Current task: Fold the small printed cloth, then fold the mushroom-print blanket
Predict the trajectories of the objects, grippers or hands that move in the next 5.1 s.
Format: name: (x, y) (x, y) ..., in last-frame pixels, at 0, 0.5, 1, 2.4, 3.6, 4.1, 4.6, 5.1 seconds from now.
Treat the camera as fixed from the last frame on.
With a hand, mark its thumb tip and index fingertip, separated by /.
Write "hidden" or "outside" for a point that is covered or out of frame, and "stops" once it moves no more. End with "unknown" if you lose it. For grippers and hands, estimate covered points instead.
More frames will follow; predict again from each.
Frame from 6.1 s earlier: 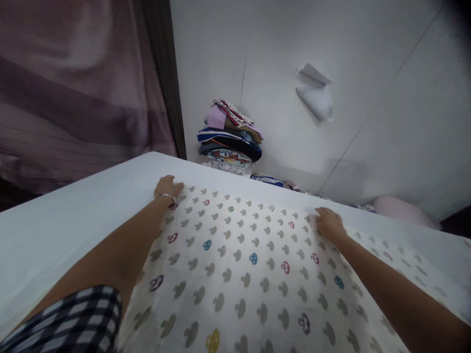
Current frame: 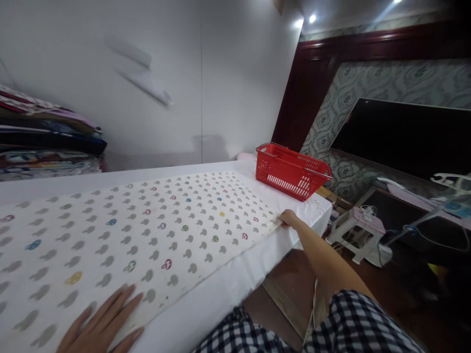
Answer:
right hand: (280, 219)/(280, 221) (280, 217)/(278, 216) (281, 217)/(278, 214) (281, 218)/(278, 213) (280, 218)/(276, 212) (272, 238)/(265, 236) (265, 239)/(260, 240) (271, 243)/(264, 239)

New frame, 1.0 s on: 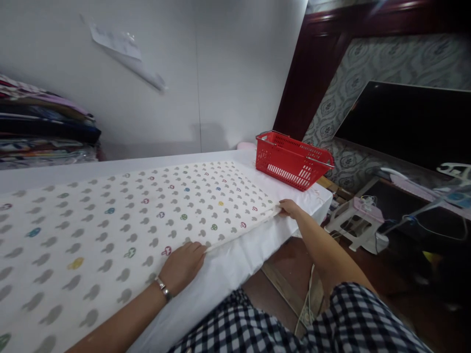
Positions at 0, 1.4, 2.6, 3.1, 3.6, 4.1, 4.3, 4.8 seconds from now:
left hand: (203, 255)/(206, 254) (229, 239)/(230, 240) (239, 247)/(240, 249) (236, 244)/(237, 245) (240, 251)/(241, 249) (217, 214)/(212, 202) (217, 215)/(213, 202) (230, 222)/(227, 213)
right hand: (279, 207)/(277, 204) (279, 208)/(277, 203) (279, 208)/(275, 202) (269, 227)/(262, 226) (263, 229)/(258, 229) (269, 232)/(261, 228) (270, 231)/(264, 228) (272, 232)/(266, 230)

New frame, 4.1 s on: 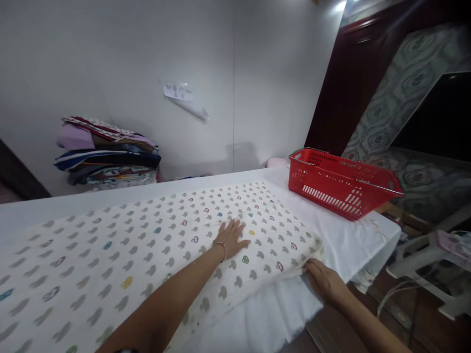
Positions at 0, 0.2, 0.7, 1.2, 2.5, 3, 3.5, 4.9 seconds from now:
white mushroom-print blanket: (177, 242) (176, 243) (187, 236) (189, 236) (185, 244) (185, 243) (186, 244) (183, 247)
left hand: (249, 242)/(244, 226) (249, 242)/(245, 226) (263, 255)/(260, 242) (281, 271)/(279, 275) (282, 282)/(285, 278) (278, 280)/(288, 277) (267, 281)/(277, 270) (265, 296)/(274, 289)
right hand: (311, 275)/(301, 268) (313, 275)/(304, 269) (315, 277)/(307, 272) (301, 281)/(292, 274) (298, 287)/(290, 283) (300, 283)/(292, 278) (296, 274)/(289, 268) (296, 284)/(297, 286)

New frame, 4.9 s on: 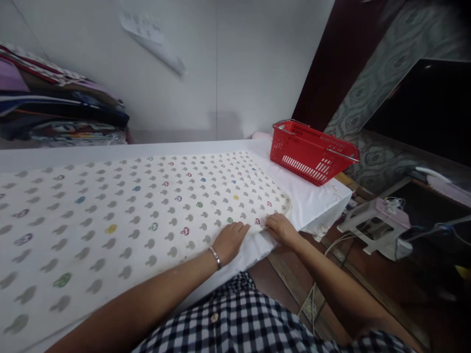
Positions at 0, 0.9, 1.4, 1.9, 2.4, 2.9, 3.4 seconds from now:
white mushroom-print blanket: (163, 200) (162, 196) (164, 196) (161, 199) (150, 195) (159, 203) (159, 202)
left hand: (240, 235)/(248, 231) (239, 238)/(245, 239) (240, 237)/(246, 240) (233, 225)/(239, 225) (237, 210)/(242, 211) (245, 234)/(249, 233) (246, 240)/(250, 241)
right hand: (266, 227)/(266, 229) (292, 200)/(290, 203) (287, 201)/(290, 206) unknown

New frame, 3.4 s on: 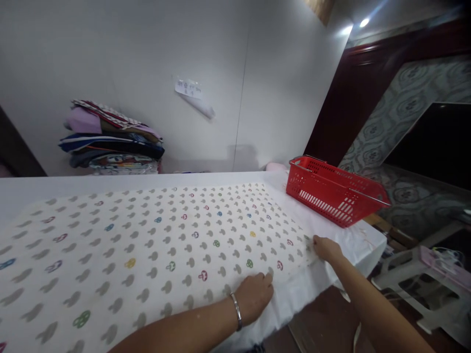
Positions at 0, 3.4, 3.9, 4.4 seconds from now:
white mushroom-print blanket: (178, 234) hidden (161, 242) (176, 235)

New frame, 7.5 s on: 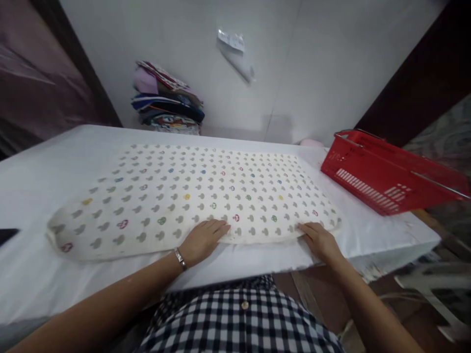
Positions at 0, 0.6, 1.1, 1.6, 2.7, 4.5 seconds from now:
white mushroom-print blanket: (212, 187) (221, 185) (211, 173) (222, 183) stops
left hand: (216, 238)/(230, 230) (188, 225)/(195, 219) unknown
right hand: (305, 234)/(297, 227) (329, 221)/(325, 221) (340, 194)/(334, 188) (338, 227)/(329, 222) (343, 231)/(334, 222) (343, 217)/(345, 223)

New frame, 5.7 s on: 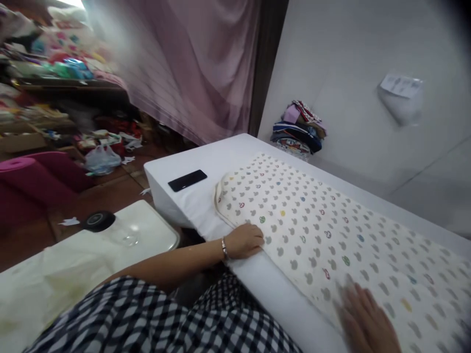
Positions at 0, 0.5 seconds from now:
white mushroom-print blanket: (324, 230) (312, 223)
left hand: (263, 249)/(261, 246) (219, 200)/(219, 201)
right hand: (351, 322)/(348, 293) (274, 273)/(268, 253)

